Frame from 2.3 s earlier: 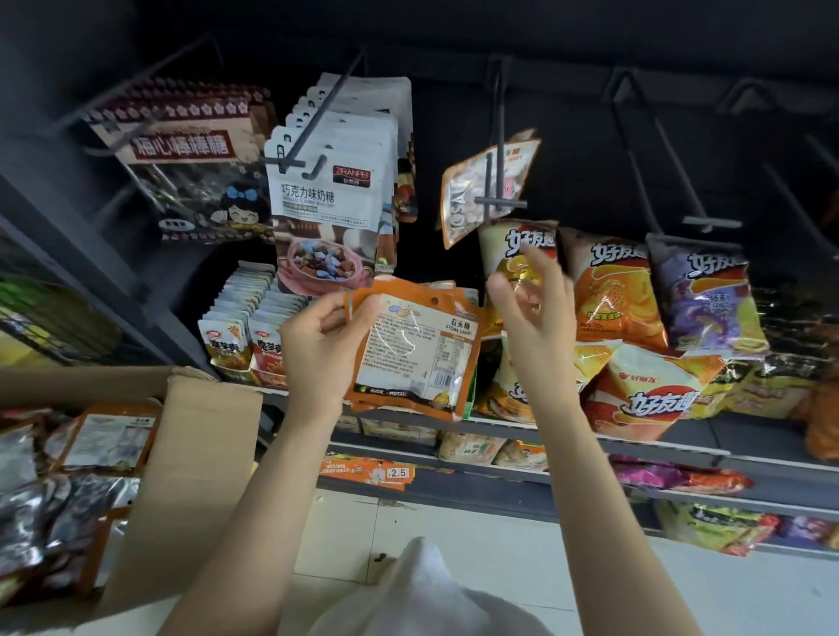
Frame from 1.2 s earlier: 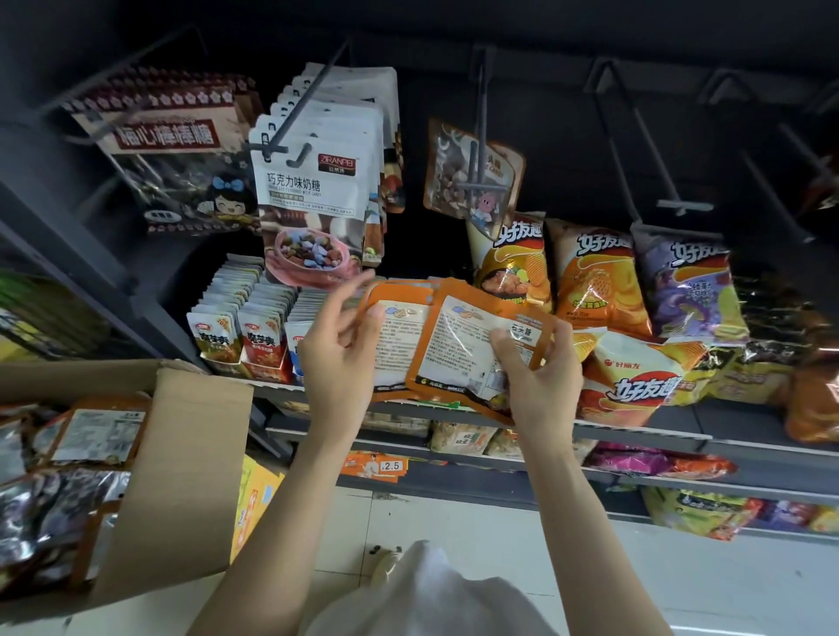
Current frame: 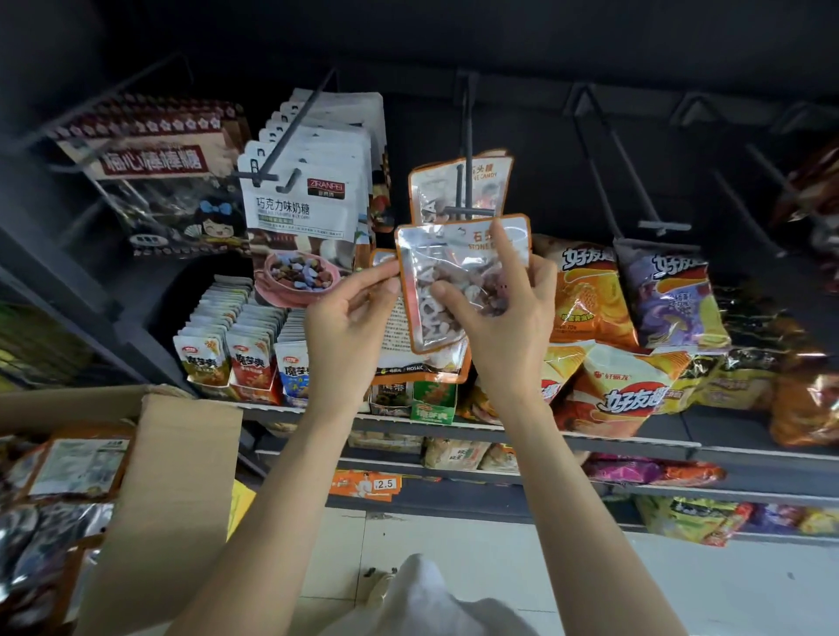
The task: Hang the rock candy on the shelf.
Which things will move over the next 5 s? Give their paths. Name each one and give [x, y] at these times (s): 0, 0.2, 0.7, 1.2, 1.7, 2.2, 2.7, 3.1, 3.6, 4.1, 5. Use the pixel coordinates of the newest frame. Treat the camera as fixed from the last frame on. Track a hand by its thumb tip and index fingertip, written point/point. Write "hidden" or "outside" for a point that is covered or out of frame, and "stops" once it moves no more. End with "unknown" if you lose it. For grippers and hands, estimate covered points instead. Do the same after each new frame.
orange-edged rock candy packet: [461, 281] [460, 274] [458, 238] [461, 184] [461, 184] [461, 184] [461, 184] [461, 184] [461, 184] hidden hidden
orange-edged rock candy packet: [413, 346] [409, 339] [403, 329] [378, 345] [429, 354] [462, 374] [481, 320] [484, 298] [493, 241] [501, 305] [457, 268]
orange-edged rock candy packet: hidden hidden hidden [364, 283] [402, 293] [438, 276] [440, 268] [442, 244] [446, 195] [458, 181] [458, 181]
left hand: [397, 283]/[401, 260] [400, 277]/[399, 251] [381, 287]/[387, 266] [346, 308]/[344, 288] [391, 326]/[372, 292] [407, 323]/[378, 291] [412, 281]/[403, 248] [420, 260]/[424, 222] [430, 217]/[430, 167] [476, 305]/[459, 276] [437, 225]/[443, 202]
right hand: [438, 279]/[498, 218] [436, 273]/[496, 214] [443, 232]/[488, 187] [471, 221]/[491, 183] [456, 343]/[462, 334] [499, 350]/[493, 338] [512, 292]/[519, 283] [513, 265]/[520, 253] [516, 217]/[522, 207] [521, 301]/[532, 292] [498, 267]/[500, 225]

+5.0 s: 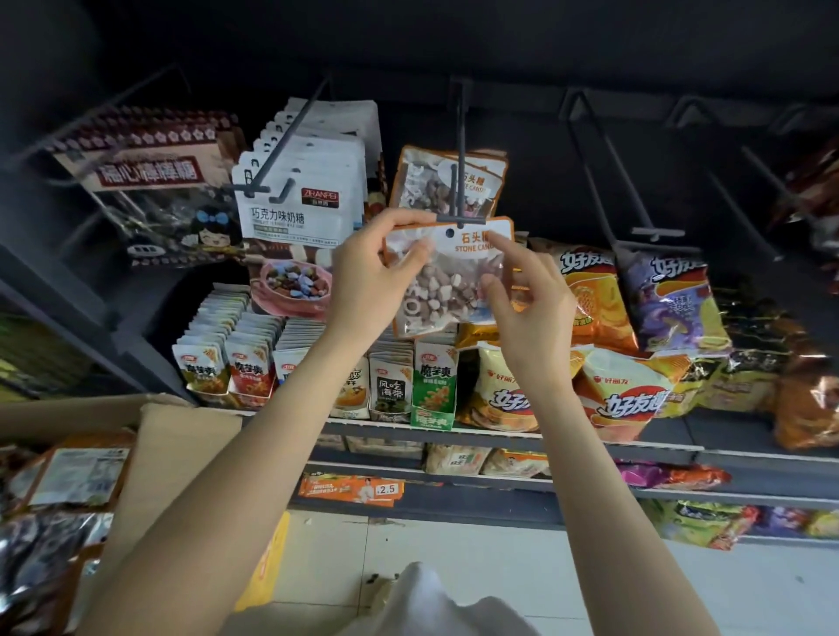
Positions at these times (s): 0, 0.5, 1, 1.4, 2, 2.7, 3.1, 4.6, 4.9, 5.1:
orange-edged rock candy packet: [450, 277] [458, 202] [456, 185] [457, 176] stops
orange-edged rock candy packet: [80, 475] [80, 475] [80, 475] [80, 475] [80, 475] [64, 473] [74, 477] [149, 458] [355, 482] [426, 483]
orange-edged rock candy packet: hidden hidden hidden hidden hidden hidden hidden [43, 485] [251, 497] [309, 474]
orange-edged rock candy packet: hidden hidden hidden outside outside outside outside [90, 561] [304, 584] [336, 545]
left hand: [429, 233]/[435, 210] [437, 193]/[425, 159] [432, 215]/[406, 152] [281, 364]/[294, 351] outside outside outside [44, 456]/[48, 428] [288, 515]/[215, 421] [332, 486]/[331, 444]
right hand: [492, 274]/[493, 232] [486, 204]/[491, 174] [473, 234]/[494, 183] [428, 357]/[425, 347] [160, 564]/[138, 559] [63, 475]/[87, 439] [64, 513]/[97, 442] [177, 444]/[196, 429] [384, 464]/[405, 448] [457, 462]/[479, 443]

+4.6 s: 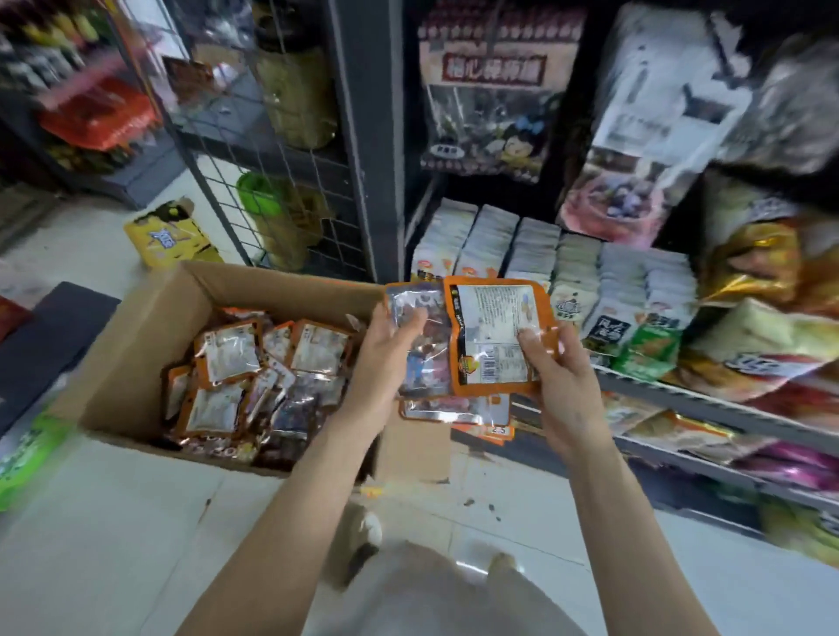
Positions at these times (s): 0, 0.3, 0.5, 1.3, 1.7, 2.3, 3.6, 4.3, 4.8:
orange-edged rock candy packet: [499, 336] [708, 398] [824, 412] outside outside outside outside outside hidden
orange-edged rock candy packet: [422, 338] [629, 390] [717, 382] [796, 233] [809, 201] [769, 199] outside outside outside
orange-edged rock candy packet: [456, 408] [672, 476] [727, 451] [820, 328] [836, 293] [795, 274] [808, 335] [786, 282] [795, 242]
left hand: [431, 314]/[424, 292] [658, 411]/[589, 314] [714, 395]/[732, 355] [825, 258]/[833, 245] outside/[835, 169] [787, 247]/[792, 153] [778, 293]/[780, 250] [763, 249]/[777, 211] [740, 252]/[748, 196]
right hand: [523, 330]/[523, 321] [731, 389]/[748, 380] [835, 402]/outside outside outside outside outside outside outside/[827, 219]

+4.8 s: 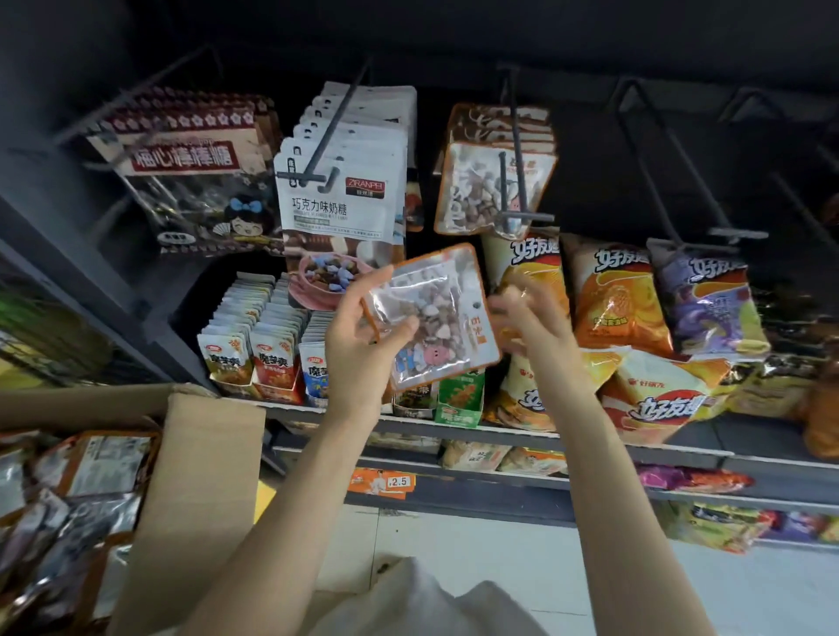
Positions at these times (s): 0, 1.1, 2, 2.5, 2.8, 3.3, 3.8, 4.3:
orange-edged rock candy packet: [431, 316] [497, 277] [500, 187] stops
orange-edged rock candy packet: [107, 463] [107, 463] [107, 463] [107, 463] [107, 463] [107, 463] [97, 467] [74, 480]
left hand: [419, 321]/[397, 270] [450, 254]/[438, 218] [482, 226]/[458, 145] [301, 420]/[313, 395] [75, 590]/[75, 552] outside [21, 516]/outside [3, 562]/outside
right hand: [499, 294]/[505, 274] [560, 256]/[556, 236] [511, 229]/[539, 179] [432, 391]/[427, 375] [245, 501]/[227, 490] [71, 475]/[65, 449] [97, 470]/[87, 429] [71, 466]/[70, 448]

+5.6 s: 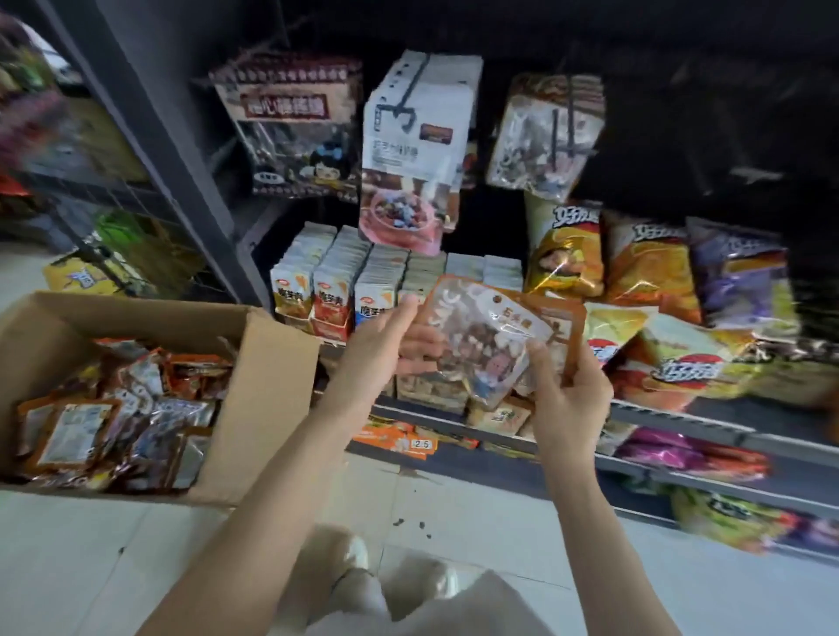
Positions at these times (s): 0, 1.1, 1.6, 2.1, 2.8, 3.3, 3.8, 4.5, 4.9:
orange-edged rock candy packet: [481, 340] [554, 216] [558, 207] [554, 152] [590, 118] [590, 118] [590, 118] hidden hidden
orange-edged rock candy packet: [551, 338] [621, 207] [624, 201] [653, 223] [561, 237] [556, 211] [552, 187] [556, 151] [556, 157]
left hand: [416, 297]/[438, 317] [522, 210]/[521, 163] [522, 202]/[520, 159] [514, 161]/[521, 123] [539, 210]/[552, 203] [535, 180]/[536, 151] [525, 214]/[526, 136] [527, 195]/[514, 115] [362, 310]/[366, 295]
right hand: [534, 334]/[530, 338] [607, 192]/[608, 199] [609, 189]/[613, 209] [679, 212]/[666, 212] [556, 262]/[571, 228] [581, 221]/[604, 176] [574, 192]/[592, 150] [563, 205]/[586, 166] [468, 310]/[469, 298]

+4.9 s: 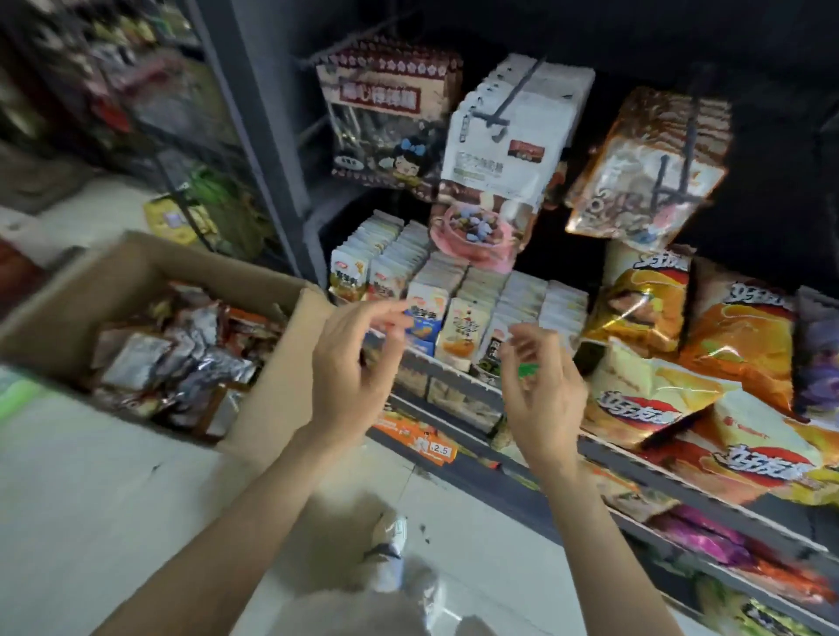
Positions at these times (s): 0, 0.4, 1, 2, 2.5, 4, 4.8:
orange-edged rock candy packet: [223, 410] [223, 410] [223, 410] [189, 346] [196, 280] [636, 389] [638, 258]
bunch of orange-edged rock candy packets: hidden [200, 328] [200, 328] [175, 322] [154, 271] [556, 374] [535, 288]
left hand: [399, 320]/[406, 305] [126, 425]/[132, 406] [138, 349]/[143, 330] [147, 317]/[146, 317] [103, 252]/[110, 256] [569, 362]/[568, 357] [525, 257]/[524, 264]
right hand: [509, 342]/[513, 330] [291, 407]/[278, 391] [210, 389]/[198, 373] [207, 328]/[214, 319] [222, 266]/[229, 268] [647, 403]/[692, 397] [643, 282]/[708, 265]

